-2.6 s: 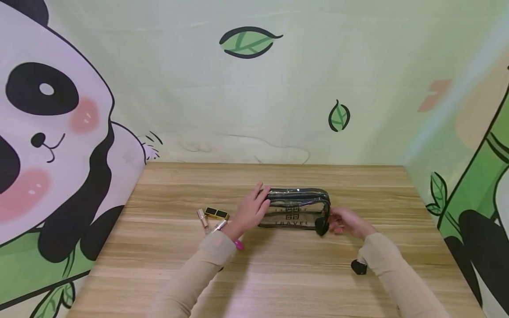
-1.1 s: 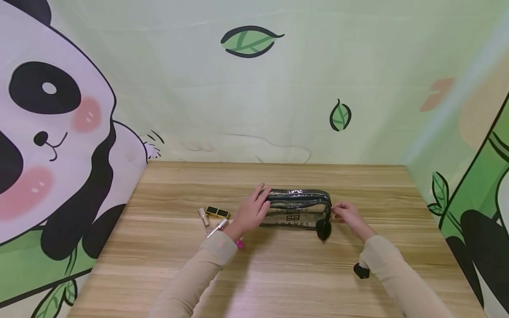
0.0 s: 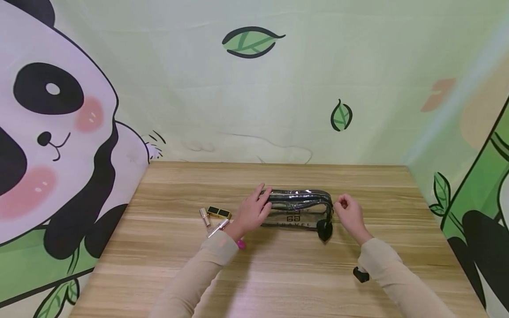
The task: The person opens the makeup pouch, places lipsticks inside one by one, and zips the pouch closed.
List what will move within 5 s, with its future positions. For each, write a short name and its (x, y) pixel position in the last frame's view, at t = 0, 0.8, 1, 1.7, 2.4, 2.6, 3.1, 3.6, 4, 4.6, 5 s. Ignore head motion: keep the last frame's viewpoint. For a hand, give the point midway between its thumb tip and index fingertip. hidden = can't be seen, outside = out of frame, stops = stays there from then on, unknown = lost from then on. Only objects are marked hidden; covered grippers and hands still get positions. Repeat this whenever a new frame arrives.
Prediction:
left hand: (267, 192) (264, 192) (263, 192) (269, 194) (277, 201) (278, 202) (276, 203) (280, 202) (291, 200) stops

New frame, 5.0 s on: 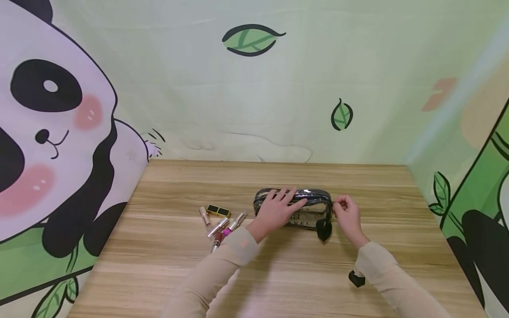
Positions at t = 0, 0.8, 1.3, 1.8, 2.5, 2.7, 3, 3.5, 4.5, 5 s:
left hand: (293, 201) (294, 204) (294, 204) (294, 205) (294, 206) (293, 203) (281, 198) (277, 198) stops
right hand: (326, 200) (327, 196) (321, 196) (316, 195) (307, 196) (307, 196) (308, 196) (305, 196) (286, 198) (281, 199)

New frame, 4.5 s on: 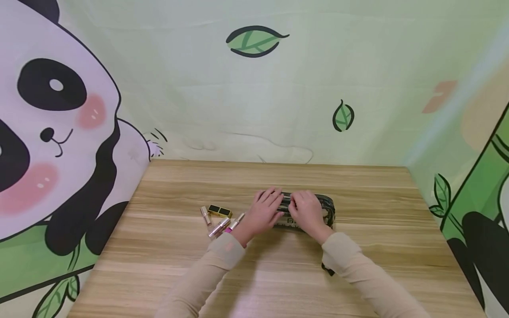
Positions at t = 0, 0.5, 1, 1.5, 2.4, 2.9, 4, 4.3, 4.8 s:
right hand: (287, 199) (282, 200) (283, 202) (303, 196) (318, 190) stops

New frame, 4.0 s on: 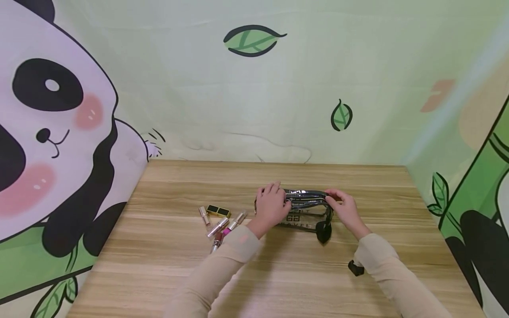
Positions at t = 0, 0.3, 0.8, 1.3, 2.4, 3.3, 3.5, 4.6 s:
left hand: (282, 199) (281, 197) (279, 200) (277, 199) (268, 197) (261, 196) (259, 196) (250, 197)

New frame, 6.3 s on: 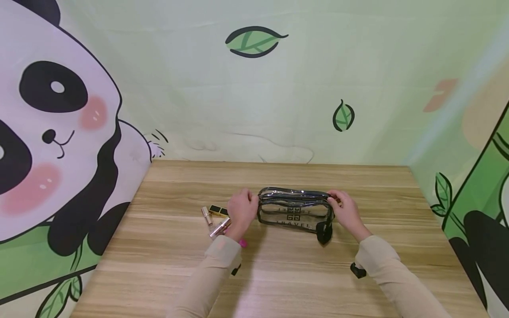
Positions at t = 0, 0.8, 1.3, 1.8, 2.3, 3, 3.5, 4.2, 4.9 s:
left hand: (250, 196) (245, 200) (247, 204) (248, 206) (248, 206) (242, 198) (223, 199) (223, 206) (221, 208)

